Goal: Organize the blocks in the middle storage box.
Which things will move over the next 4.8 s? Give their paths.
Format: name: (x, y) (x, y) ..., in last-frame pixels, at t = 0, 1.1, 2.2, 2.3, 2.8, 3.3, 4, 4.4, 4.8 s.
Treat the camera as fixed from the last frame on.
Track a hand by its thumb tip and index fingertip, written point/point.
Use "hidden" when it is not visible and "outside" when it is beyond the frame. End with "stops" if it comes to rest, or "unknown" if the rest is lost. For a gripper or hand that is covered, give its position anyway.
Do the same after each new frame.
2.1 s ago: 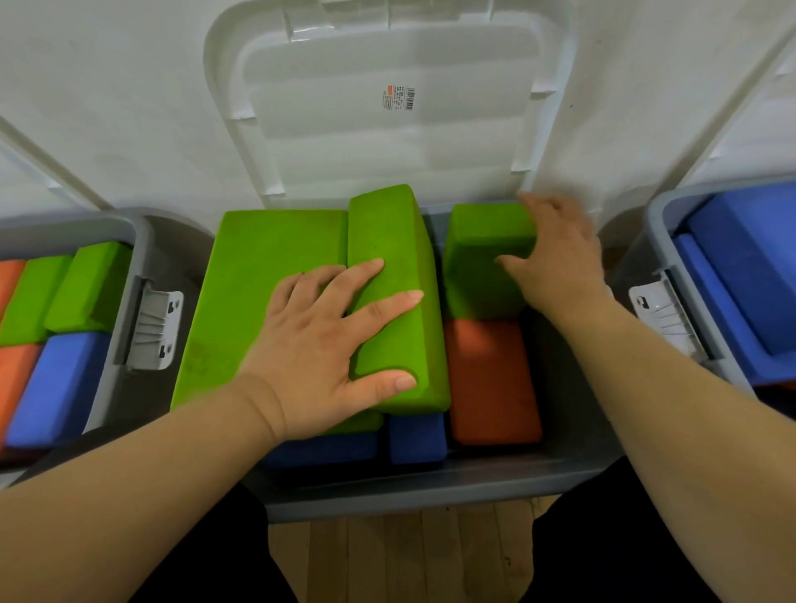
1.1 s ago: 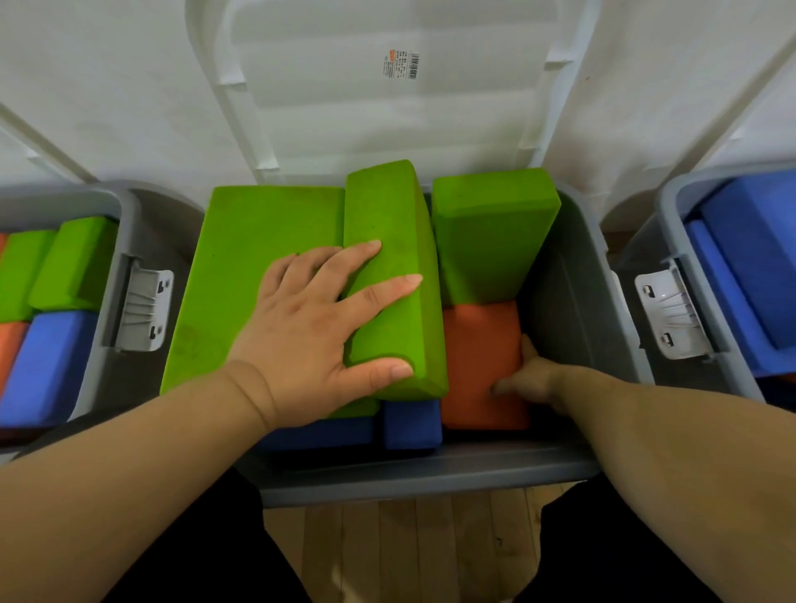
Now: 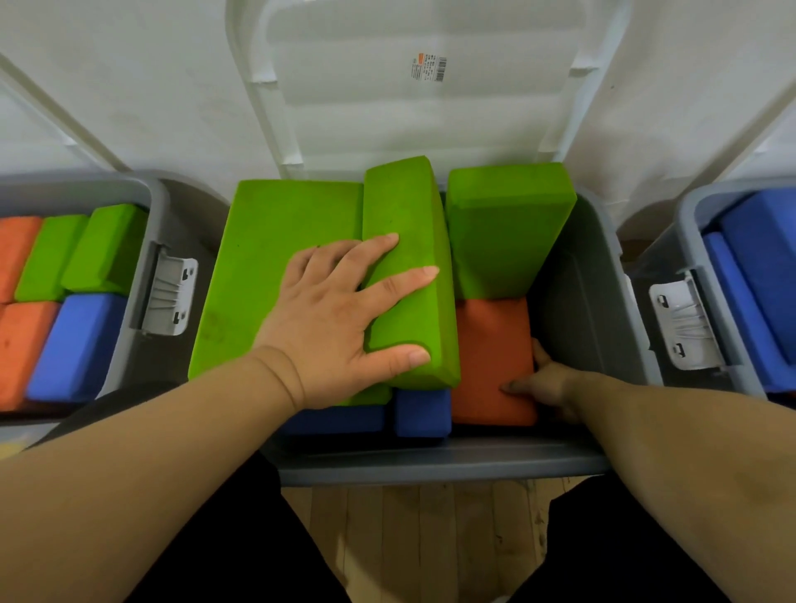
orange foam block: (494, 361) (514, 352) (550, 398) stops
green foam block: (410, 274) (410, 274) (410, 274) (410, 274) (408, 279) (380, 279) (423, 283) (477, 292) (528, 349)
left hand: (426, 343)/(426, 265) (432, 341)/(432, 268) (434, 341)/(441, 260) (430, 333)/(442, 258) (378, 297)/(384, 247) (327, 298)/(328, 252) (348, 300)/(341, 245) (370, 306)/(354, 241) (382, 308)/(365, 237)
right hand: (498, 388)/(526, 338) (492, 325)/(523, 282) (485, 321)/(534, 238) (459, 362)/(497, 237) (405, 382)/(445, 260) (363, 380)/(408, 239) (423, 302)/(445, 187) (475, 261)/(520, 141) (496, 285)/(521, 179)

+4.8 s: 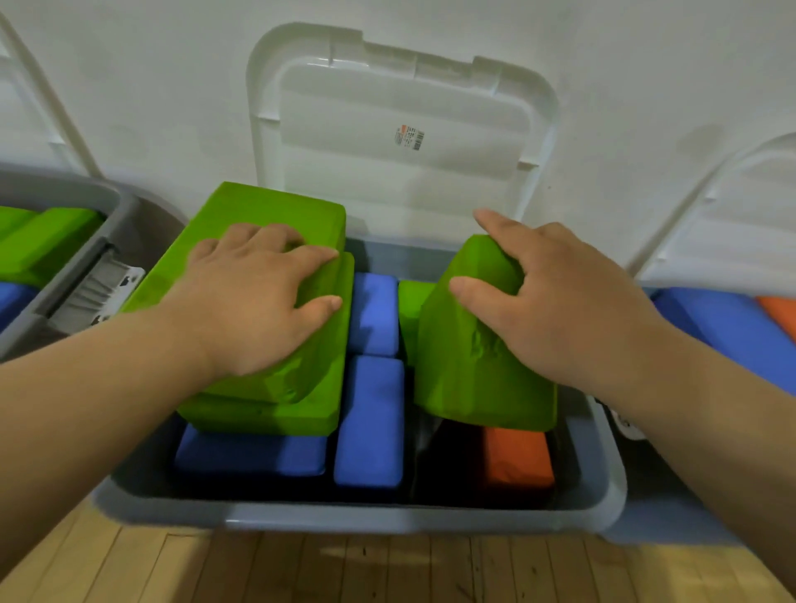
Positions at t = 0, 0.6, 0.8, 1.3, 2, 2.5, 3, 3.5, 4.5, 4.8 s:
green foam block: (414, 311) (414, 311) (414, 311) (419, 306) (443, 305) (468, 268) (451, 278) (411, 296) (425, 325) (425, 325)
green foam block: (483, 336) (430, 435) (441, 428) stops
green foam block: (249, 286) (249, 286) (249, 286) (249, 286) (249, 286) (249, 286) (249, 286) (249, 286) (263, 290) (339, 233)
left hand: (339, 294)/(332, 244) (342, 293)/(331, 243) (337, 292)/(328, 244) (335, 291)/(330, 246) (329, 309)/(327, 248) (336, 313)/(330, 250) (336, 301)/(329, 248) (320, 298)/(319, 247) (277, 271)/(236, 222) (337, 234)/(292, 188)
right hand: (454, 273)/(480, 195) (393, 392)/(408, 341) (402, 371)/(423, 329) (437, 322)/(426, 282) (457, 289)/(473, 246) (504, 204)/(525, 172) (452, 224)/(485, 191) (407, 270)/(426, 231) (331, 311)/(353, 258) (352, 310)/(389, 205)

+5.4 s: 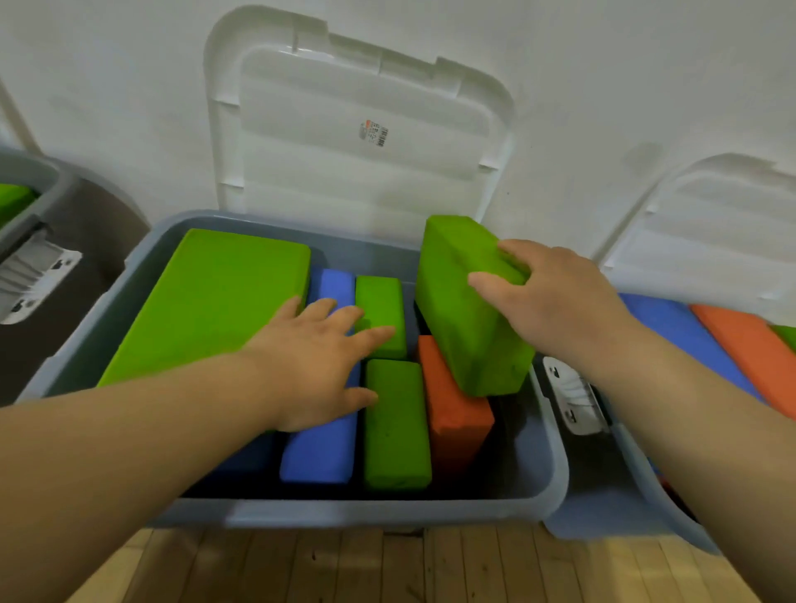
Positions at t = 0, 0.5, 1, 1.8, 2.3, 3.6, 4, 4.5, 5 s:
green foam block: (473, 305) (475, 292) (479, 284) (437, 310) (422, 318) (421, 316) hidden hidden hidden
green foam block: (214, 317) (214, 317) (214, 317) (214, 317) (214, 317) (209, 340) (415, 293) (430, 376) (204, 355)
blue foam block: (246, 456) (246, 456) (246, 456) (246, 456) (246, 456) (246, 456) (246, 456) (246, 456) (240, 377)
left hand: (381, 393)/(394, 317) (420, 427)/(435, 363) (421, 434)/(436, 373) (393, 422)/(421, 356) (372, 397)/(389, 350) (245, 351)/(194, 278) (393, 388)/(382, 287) (307, 393)/(297, 299) (202, 452)/(178, 337)
right hand: (469, 275)/(495, 243) (462, 282)/(518, 220) (478, 290)/(525, 194) (417, 282)/(438, 252) (412, 309)/(434, 280) (258, 292)/(299, 260) (418, 232)/(446, 189) (359, 260)/(383, 223) (269, 350)/(269, 293)

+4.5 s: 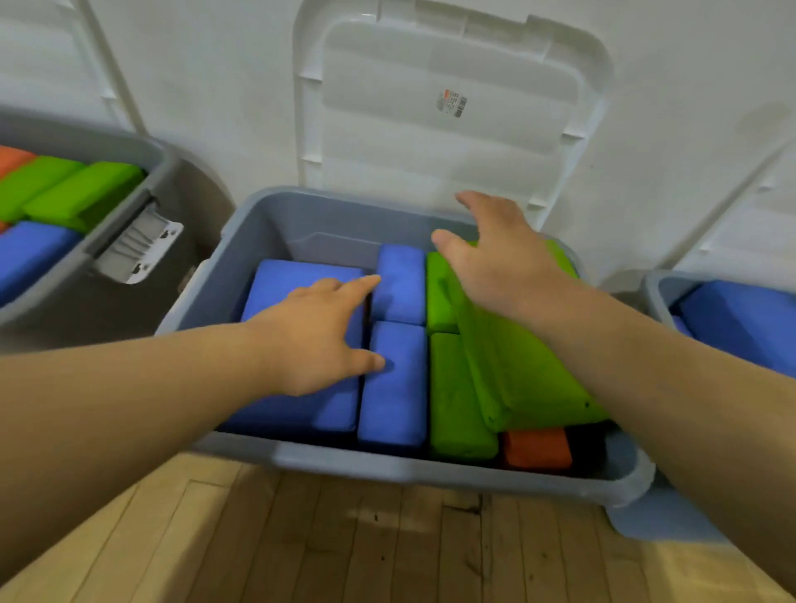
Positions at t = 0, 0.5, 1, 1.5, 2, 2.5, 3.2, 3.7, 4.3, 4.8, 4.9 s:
green foam block: (529, 342) (406, 311) stops
blue foam block: (298, 348) (305, 346) (354, 226) (524, 301) (557, 268) stops
orange foam block: hidden hidden (319, 323) (319, 323) (319, 323) (306, 336) (277, 330) (286, 314) (206, 190) (73, 108) (70, 103)
orange foam block: hidden hidden hidden hidden (300, 412) (300, 412) (300, 412) (300, 412) (300, 412) (308, 359) (306, 359)
left hand: (383, 360)/(373, 271) (287, 408)/(263, 303) (348, 281)/(301, 170) (547, 362)/(550, 257) (302, 308)/(276, 227) (231, 335)/(223, 269) (229, 316)/(216, 259) (226, 302)/(206, 241) (203, 228)/(142, 148) (151, 178)/(56, 77) (151, 177)/(57, 71)
right hand: (438, 233)/(461, 196) (342, 320)/(342, 266) (353, 187)/(385, 121) (526, 226)/(547, 194) (339, 193)/(350, 166) (303, 321)/(345, 297) (290, 298)/(340, 260) (304, 293)/(348, 245) (303, 198)/(334, 160) (292, 349)/(351, 335) (284, 355)/(358, 329)

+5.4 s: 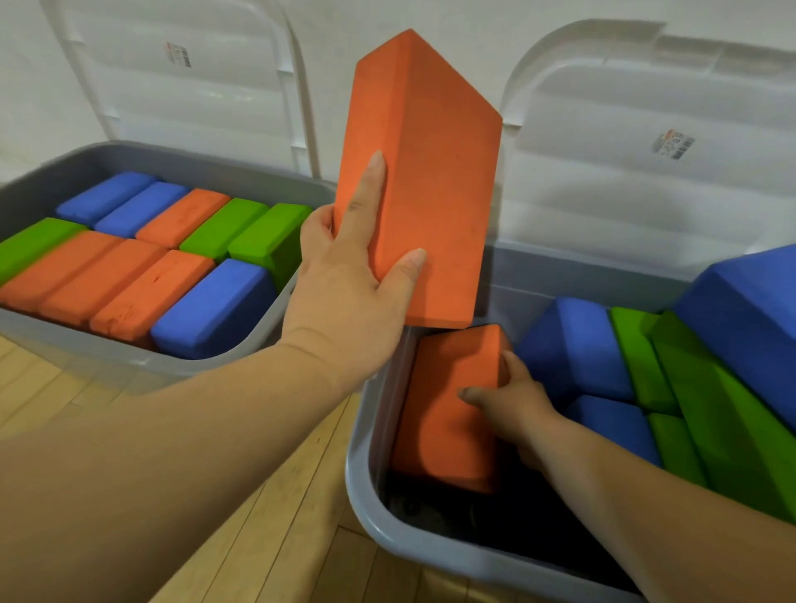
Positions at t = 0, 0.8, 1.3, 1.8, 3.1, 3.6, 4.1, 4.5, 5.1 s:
blue foam block: (746, 323) (746, 323) (746, 323) (746, 323) (746, 323) (746, 323) (778, 383) (735, 362) (661, 251)
orange foam block: (418, 184) (404, 191) (409, 188) (432, 212) (462, 334) (473, 457) (482, 449) (505, 449) (505, 449)
orange foam block: (450, 405) (467, 409) (521, 398) (531, 476) (547, 471) stops
left hand: (416, 247)/(367, 147) (412, 244)/(354, 150) (412, 244)/(351, 150) (423, 246)/(379, 158) (458, 237)/(442, 195) (458, 405)/(469, 342) (535, 381)/(526, 332) outside/(724, 322) outside
right hand: (451, 392)/(498, 350) (487, 377)/(493, 346) (515, 271)/(529, 242) (493, 404)/(514, 350) (500, 342)/(500, 253) (523, 452)/(507, 362) (681, 373)/(656, 268) outside outside/(780, 233)

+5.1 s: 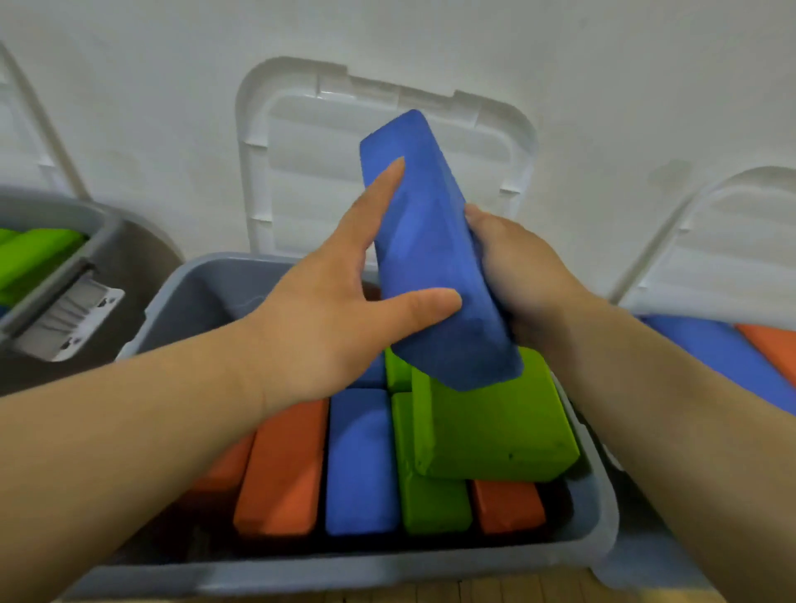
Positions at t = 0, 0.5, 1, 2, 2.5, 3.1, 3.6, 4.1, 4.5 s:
green foam block: (491, 410) (491, 410) (479, 385) (433, 400) (442, 404) (426, 396) (351, 311) (220, 248) (173, 197)
blue foam block: (438, 252) (263, 208) (370, 260) (315, 295) (310, 302) (314, 309) (298, 321) (281, 333) (281, 333)
left hand: (465, 300)/(411, 146) (279, 275)/(254, 196) (368, 291)/(338, 195) (333, 264)/(308, 223) (310, 312)/(298, 282) (344, 333)/(321, 318) (368, 301)/(284, 199) (214, 228)/(116, 101) (201, 234)/(112, 119)
right hand: (462, 210)/(437, 233) (348, 325)/(355, 277) (394, 332)/(416, 279) (393, 291)/(420, 280) (393, 293)/(423, 283) (389, 289)/(424, 280) (396, 212)/(407, 213) (254, 196)/(277, 150) (269, 297)/(295, 253)

